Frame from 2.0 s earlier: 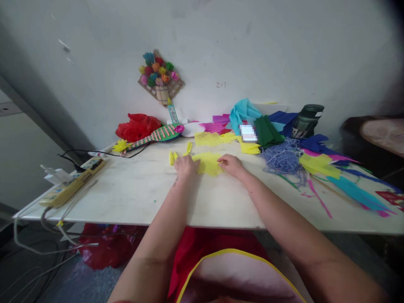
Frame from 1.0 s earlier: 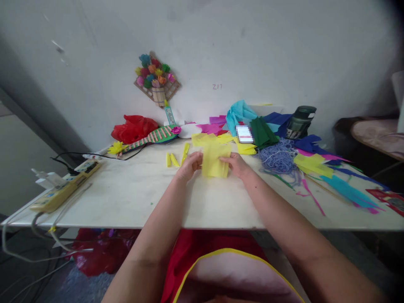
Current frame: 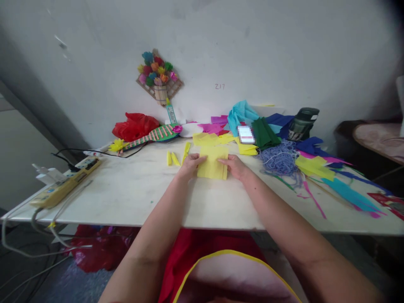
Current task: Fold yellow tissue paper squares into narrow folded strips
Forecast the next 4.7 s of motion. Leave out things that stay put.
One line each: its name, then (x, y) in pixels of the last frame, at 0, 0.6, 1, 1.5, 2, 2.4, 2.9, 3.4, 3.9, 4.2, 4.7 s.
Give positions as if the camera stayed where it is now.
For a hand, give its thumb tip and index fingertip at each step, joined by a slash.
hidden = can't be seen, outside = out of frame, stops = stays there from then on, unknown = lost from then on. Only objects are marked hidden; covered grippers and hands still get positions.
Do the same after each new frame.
yellow tissue paper square: (213, 163) (213, 168) (214, 168) (213, 172) stops

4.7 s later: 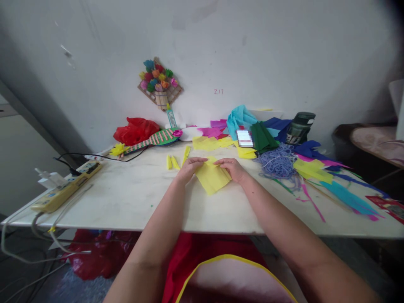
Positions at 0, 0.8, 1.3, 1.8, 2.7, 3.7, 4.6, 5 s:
yellow tissue paper square: (213, 177) (213, 175) (214, 179) (215, 179) (214, 179) (214, 177) (213, 179) (210, 168)
left hand: (204, 164)/(208, 161) (208, 164)/(208, 158) (210, 167)/(209, 167) (211, 168)/(208, 170) (212, 170)/(208, 172) (209, 164)/(199, 169) (211, 169)/(206, 174) (205, 160)/(203, 163)

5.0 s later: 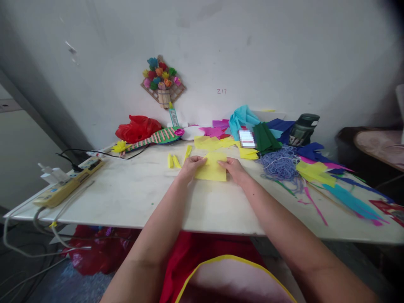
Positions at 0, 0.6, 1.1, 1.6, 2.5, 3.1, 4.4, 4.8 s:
yellow tissue paper square: (212, 167) (212, 171) (213, 173) (213, 176) stops
left hand: (207, 159)/(205, 162) (207, 159)/(206, 166) (208, 161)/(206, 166) (212, 165)/(208, 171) (213, 163)/(210, 172) (212, 164)/(211, 171) (214, 167)/(212, 171) (213, 166)/(209, 173)

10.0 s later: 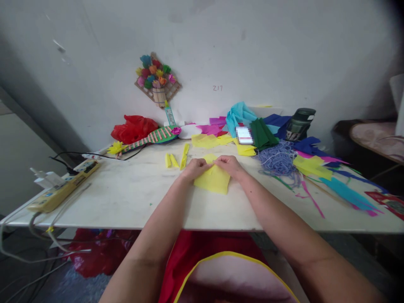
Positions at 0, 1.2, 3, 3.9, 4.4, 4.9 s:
left hand: (213, 167)/(204, 170) (205, 159)/(203, 163) stops
right hand: (215, 162)/(216, 165) (214, 162)/(213, 160) (219, 166)/(208, 163) (216, 160)/(215, 160) (215, 166)/(209, 160) (218, 166)/(210, 158)

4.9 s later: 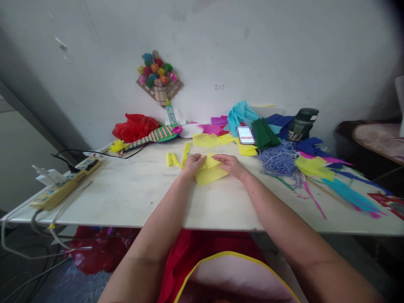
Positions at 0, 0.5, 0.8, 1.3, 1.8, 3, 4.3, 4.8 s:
right hand: (219, 165)/(211, 157) (220, 163)/(212, 157) (221, 162)/(212, 157) (219, 161)/(215, 162) (219, 156)/(215, 159) (215, 163)/(217, 167) stops

